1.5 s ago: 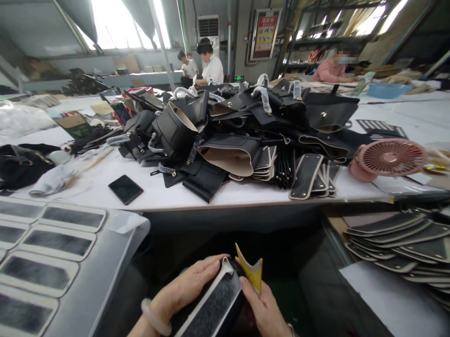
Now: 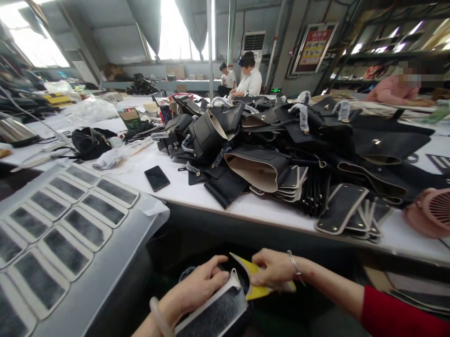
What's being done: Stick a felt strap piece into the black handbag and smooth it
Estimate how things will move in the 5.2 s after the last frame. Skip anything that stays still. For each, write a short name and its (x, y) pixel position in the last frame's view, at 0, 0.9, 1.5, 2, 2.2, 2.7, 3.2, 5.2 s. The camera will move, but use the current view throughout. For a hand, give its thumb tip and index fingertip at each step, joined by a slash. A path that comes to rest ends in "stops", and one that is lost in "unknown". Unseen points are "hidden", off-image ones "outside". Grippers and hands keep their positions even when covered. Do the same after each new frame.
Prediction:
yellow notched scraper: (255, 281) (246, 276) (248, 286) (247, 304) (259, 268) (244, 257) (240, 263) outside
black handbag with felt strip: (218, 313) (219, 309) (217, 317) (206, 328) (207, 322) (211, 320) outside hidden
left hand: (231, 273)/(230, 262) (231, 271)/(236, 265) (230, 273)/(235, 279) (230, 272)/(237, 286) (229, 275)/(236, 275) (230, 280)/(238, 286) (203, 277)/(209, 270) unknown
right hand: (249, 280)/(261, 287) (224, 254)/(239, 256) (227, 258)/(242, 264) (235, 271)/(248, 288) (253, 254)/(258, 286) (232, 271)/(230, 265) (233, 279)/(228, 260) outside/(127, 332)

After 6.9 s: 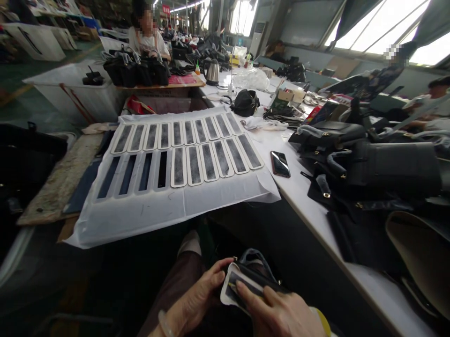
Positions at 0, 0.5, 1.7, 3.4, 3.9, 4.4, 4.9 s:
yellow notched scraper: (257, 296) (256, 301) (246, 263) hidden hidden hidden (251, 256)
black handbag with felt strip: (252, 286) (253, 286) (256, 293) (256, 288) (255, 291) (259, 291) (261, 294)
left hand: (223, 273)/(234, 262) (233, 277)/(236, 262) (226, 272)/(222, 253) (228, 269)/(235, 263) (228, 270)/(234, 267) (231, 268)/(237, 267) (232, 267)/(238, 265)
right hand: (258, 311)/(236, 284) (263, 303)/(252, 284) (219, 260)/(231, 251) unknown

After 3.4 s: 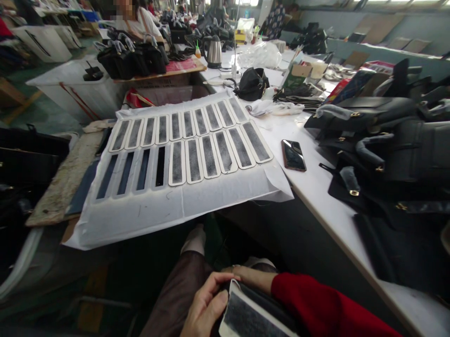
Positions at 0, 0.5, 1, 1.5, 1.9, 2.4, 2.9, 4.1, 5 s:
yellow notched scraper: hidden hidden hidden (254, 274) (244, 282) (247, 286) (248, 289) (252, 320) (249, 260)
black handbag with felt strip: (259, 316) (258, 319) (263, 319) (265, 322) (263, 320) (264, 323) (266, 328) outside outside
left hand: (225, 290)/(235, 279) (225, 290)/(234, 283) (227, 291)/(236, 286) (228, 291)/(237, 284) (222, 289)/(223, 274) (225, 289)/(226, 274) (226, 292)/(232, 284) (222, 289)/(236, 301) (233, 292)/(242, 281)

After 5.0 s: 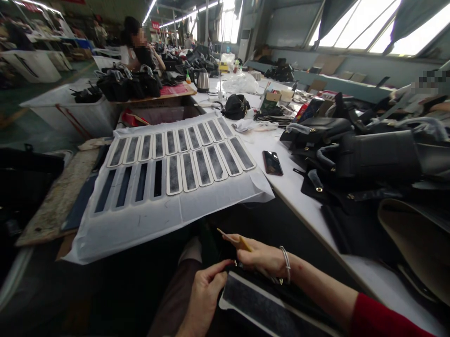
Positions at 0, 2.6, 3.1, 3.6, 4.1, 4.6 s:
yellow notched scraper: (240, 243) (225, 317) (229, 318) (233, 319) (232, 319) hidden
black handbag with felt strip: (271, 305) (269, 308) (269, 308) (266, 310) (267, 314) (267, 314)
right hand: (233, 255)/(222, 244) (224, 302)/(195, 306) unknown

